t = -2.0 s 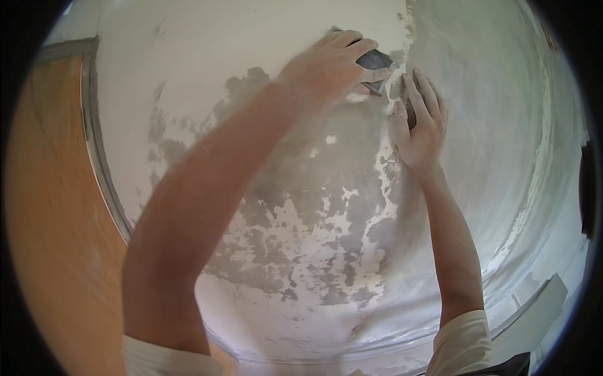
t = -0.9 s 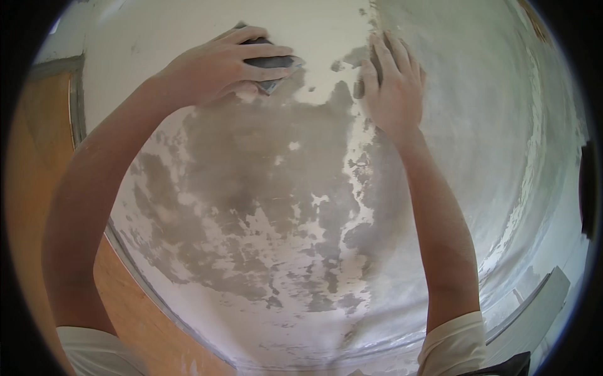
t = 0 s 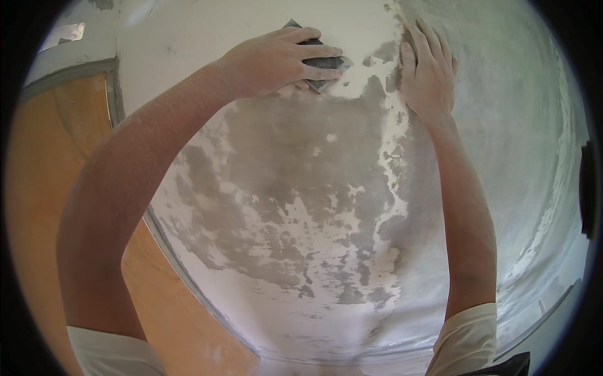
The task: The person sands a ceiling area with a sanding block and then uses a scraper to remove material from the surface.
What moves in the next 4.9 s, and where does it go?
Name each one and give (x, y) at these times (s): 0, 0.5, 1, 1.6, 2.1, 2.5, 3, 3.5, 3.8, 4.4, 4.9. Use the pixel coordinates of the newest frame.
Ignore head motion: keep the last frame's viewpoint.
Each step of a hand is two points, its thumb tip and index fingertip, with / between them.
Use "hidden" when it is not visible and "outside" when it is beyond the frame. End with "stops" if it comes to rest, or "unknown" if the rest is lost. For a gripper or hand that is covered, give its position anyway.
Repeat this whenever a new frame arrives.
dark sanding block with sandpaper: (314, 57) (329, 86) (332, 76) (357, 80) (356, 89) (384, 112) (337, 96) (370, 88) (391, 59) (342, 86) (368, 68)
left hand: (295, 83)/(337, 69) (351, 99)/(329, 73) (360, 83)/(333, 72) (374, 89)/(347, 68) (369, 106)/(349, 83) (396, 117)/(381, 90) (362, 88)/(309, 61) (364, 80)/(342, 85) (362, 51)/(340, 49) (297, 76)/(295, 43) (295, 81)/(292, 52)
right hand: (407, 43)/(411, 24) (407, 51)/(411, 29) (426, 63)/(420, 41) (435, 72)/(433, 49) (430, 74)/(429, 50) (434, 74)/(433, 48) (348, 138)/(363, 64) (362, 114)/(396, 46) (378, 77)/(405, 20) (334, 108)/(346, 71) (357, 87)/(378, 69)

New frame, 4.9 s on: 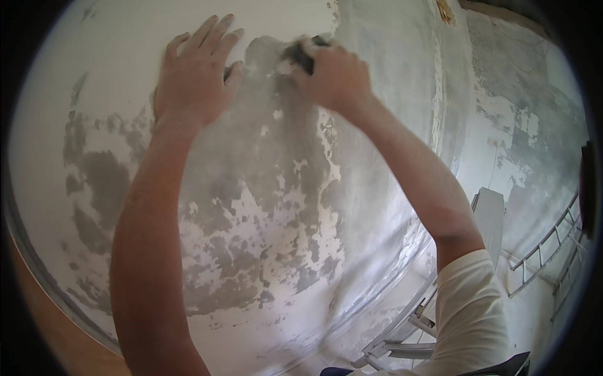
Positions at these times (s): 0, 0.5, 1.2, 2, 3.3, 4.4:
dark sanding block with sandpaper: (306, 55) (335, 46) (344, 49) (310, 61) (335, 49) (316, 49)
left hand: (234, 61)/(237, 31) (249, 62)/(244, 35) (233, 74)/(231, 47) (227, 80)/(226, 56) stops
right hand: (298, 70)/(311, 56) (328, 56)/(340, 52) (334, 59)/(346, 52) (302, 70)/(318, 64) (326, 59)/(341, 58) (306, 66)/(316, 58)

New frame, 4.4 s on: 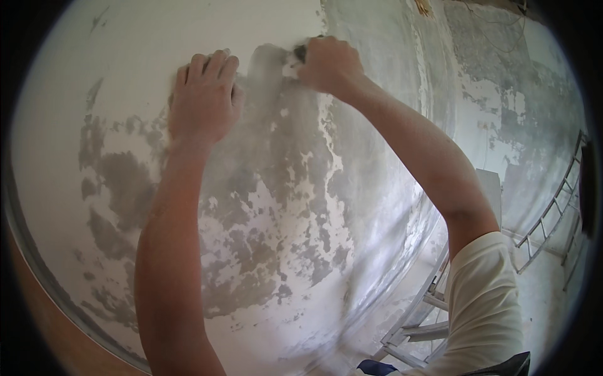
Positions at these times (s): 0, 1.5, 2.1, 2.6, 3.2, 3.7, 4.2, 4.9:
dark sanding block with sandpaper: (306, 53) (296, 68) (318, 46) (284, 74) (314, 51) (292, 63) (297, 62) (322, 55)
left hand: (230, 84)/(229, 64) (225, 87)/(223, 68) (224, 89)/(220, 69) (224, 90)/(221, 72) (225, 97)/(221, 78) (222, 101)/(218, 81) (223, 104)/(219, 81) (221, 99)/(220, 82)
right hand: (299, 68)/(307, 60) (288, 79)/(296, 62) (318, 61)/(327, 55) (285, 86)/(295, 74) (307, 63)/(316, 58) (281, 75)/(296, 69) (294, 78)/(303, 68) (315, 63)/(322, 56)

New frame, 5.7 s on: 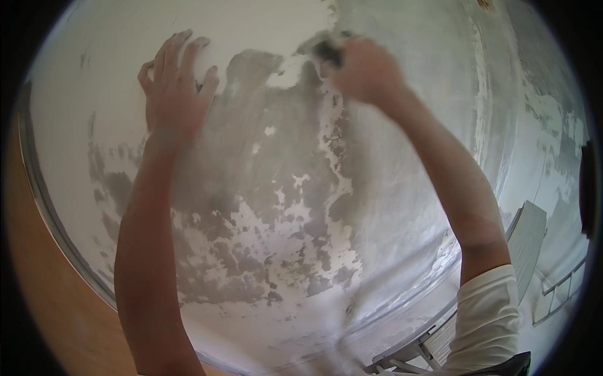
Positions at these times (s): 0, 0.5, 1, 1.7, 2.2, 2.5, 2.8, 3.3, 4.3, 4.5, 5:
dark sanding block with sandpaper: (332, 52) (225, 94) (264, 271) (339, 259) (369, 253) (359, 262) (358, 247) (330, 88) (309, 77) (341, 57) (333, 54)
left hand: (206, 71)/(203, 42) (190, 79)/(207, 77) (241, 301)/(239, 267) (323, 278)/(310, 255) (356, 278)/(341, 252) (340, 275)/(328, 255) (337, 249)/(332, 237) (237, 86)/(232, 66) (211, 63)/(209, 41) (214, 59)/(211, 36) (216, 63)/(213, 42)
right hand: (324, 65)/(331, 41) (231, 125)/(233, 103) (268, 307)/(226, 241) (340, 290)/(350, 217) (381, 257)/(383, 217) (357, 283)/(363, 230) (337, 276)/(352, 224) (320, 113)/(317, 77) (299, 93)/(301, 66) (321, 72)/(328, 52) (316, 73)/(323, 47)

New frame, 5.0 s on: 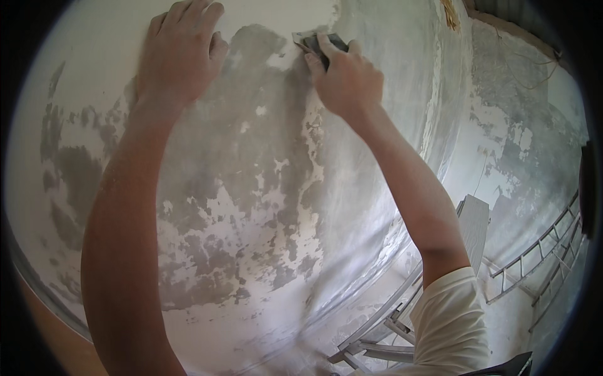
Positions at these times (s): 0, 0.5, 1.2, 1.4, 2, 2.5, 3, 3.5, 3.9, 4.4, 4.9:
dark sanding block with sandpaper: (323, 49) (330, 50) (267, 91) (340, 40) (300, 56) (304, 59) (332, 45) (307, 56) (317, 52) (285, 74) (310, 50)
left hand: (210, 33)/(215, 10) (206, 35)/(210, 14) (198, 35)/(206, 7) (207, 36)/(215, 5) (205, 39)/(213, 13) (206, 38)/(210, 21) (210, 37)/(214, 22) (210, 47)/(216, 27) (213, 43)/(217, 27) (210, 46)/(215, 27) (215, 40)/(218, 25)
right hand: (305, 63)/(314, 41) (307, 63)/(314, 40) (263, 109)/(261, 74) (323, 46)/(335, 31) (298, 75)/(300, 52) (291, 71)/(294, 49) (318, 57)/(321, 39) (297, 68)/(303, 47) (302, 69)/(306, 43) (286, 83)/(288, 56) (297, 66)/(302, 42)

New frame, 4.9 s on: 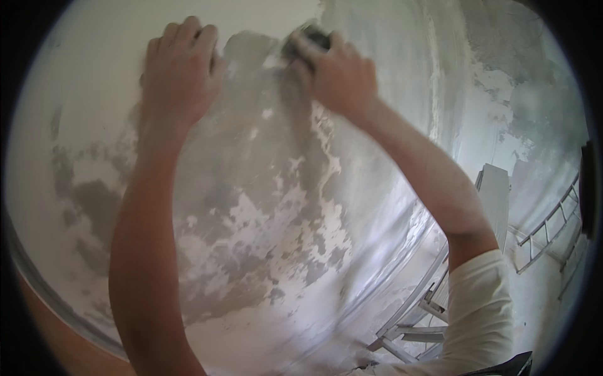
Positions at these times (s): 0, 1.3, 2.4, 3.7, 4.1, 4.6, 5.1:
dark sanding block with sandpaper: (307, 45) (282, 39) (324, 70) (229, 72) (211, 58) (228, 54) (242, 61)
left hand: (212, 52)/(211, 38) (286, 39)/(263, 18) (329, 33)/(323, 61) (235, 92)/(247, 66) (230, 77)/(226, 54) (240, 75)/(241, 53) (242, 74)/(251, 54)
right hand: (298, 62)/(298, 38) (302, 70)/(291, 19) (324, 47)/(311, 36) (312, 63)/(322, 35) (307, 64)/(311, 40) stops

